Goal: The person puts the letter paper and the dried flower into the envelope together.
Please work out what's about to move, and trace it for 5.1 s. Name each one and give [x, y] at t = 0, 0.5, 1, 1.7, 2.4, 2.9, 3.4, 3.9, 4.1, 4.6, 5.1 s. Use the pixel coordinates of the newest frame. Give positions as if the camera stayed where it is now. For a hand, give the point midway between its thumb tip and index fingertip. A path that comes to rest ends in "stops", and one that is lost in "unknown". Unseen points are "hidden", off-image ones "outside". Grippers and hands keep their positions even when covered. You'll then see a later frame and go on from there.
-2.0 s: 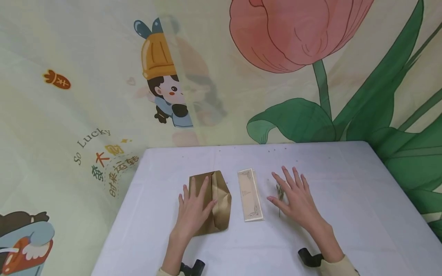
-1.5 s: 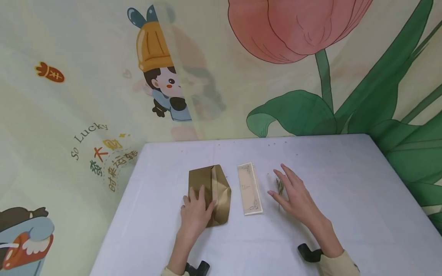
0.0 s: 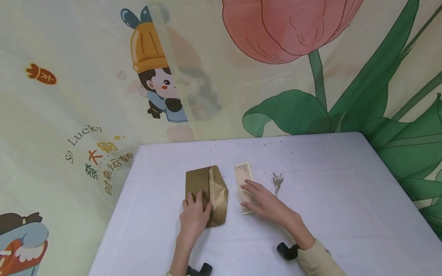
left hand: [204, 198] [204, 198] [204, 198] [209, 200] [209, 209] [210, 212] [210, 216] stops
right hand: [241, 196] [226, 201] [216, 202] [214, 206] unknown

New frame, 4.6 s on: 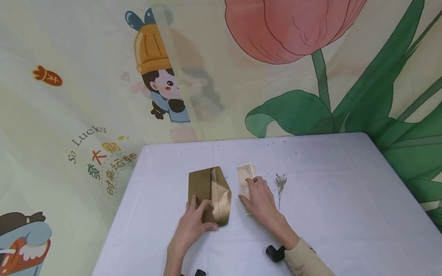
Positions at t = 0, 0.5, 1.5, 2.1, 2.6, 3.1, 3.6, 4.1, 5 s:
folded cream letter paper: [249, 189] [248, 189] [249, 192] [250, 194] [249, 195] [245, 194] [241, 195] [236, 195] [230, 195]
right hand: [242, 189] [250, 192] [255, 189] [257, 193] [256, 193] [252, 193] [248, 193] [242, 193] [236, 194]

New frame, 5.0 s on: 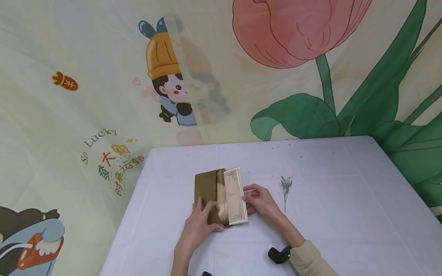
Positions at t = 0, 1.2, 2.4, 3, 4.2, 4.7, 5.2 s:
folded cream letter paper: [235, 196] [228, 197] [222, 197] [221, 198] [219, 198] stops
right hand: [241, 195] [233, 197] [226, 199] [224, 200] [220, 202] stops

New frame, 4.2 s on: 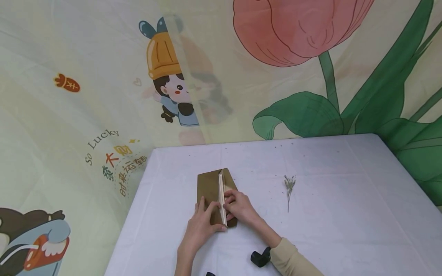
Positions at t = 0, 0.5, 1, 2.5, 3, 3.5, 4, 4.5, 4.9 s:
right hand: [223, 202] [221, 203] [221, 204] [229, 203] [245, 199] [265, 197] [281, 196] [289, 191] [291, 189]

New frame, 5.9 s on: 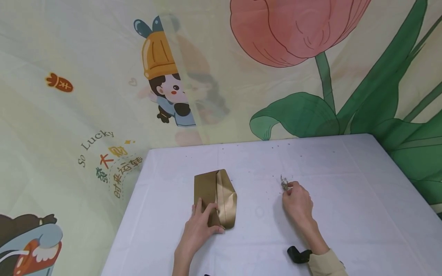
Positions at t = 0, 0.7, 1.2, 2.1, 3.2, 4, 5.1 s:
dried flower sprig: [285, 187] [275, 188] [269, 191] [258, 194] [247, 194] [241, 194] [234, 193]
right hand: [288, 190] [279, 190] [271, 192] [258, 194] [249, 195] [242, 195] [233, 195]

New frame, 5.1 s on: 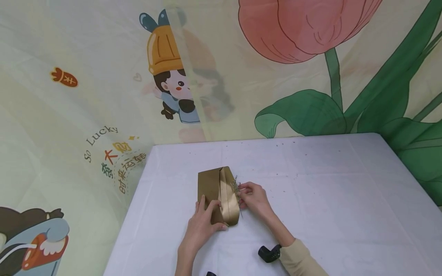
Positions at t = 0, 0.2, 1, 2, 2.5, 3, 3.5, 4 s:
dried flower sprig: [238, 192] [238, 192] [229, 193] [224, 193] [222, 194] hidden hidden hidden
right hand: [237, 193] [236, 193] [229, 194] [223, 194] stops

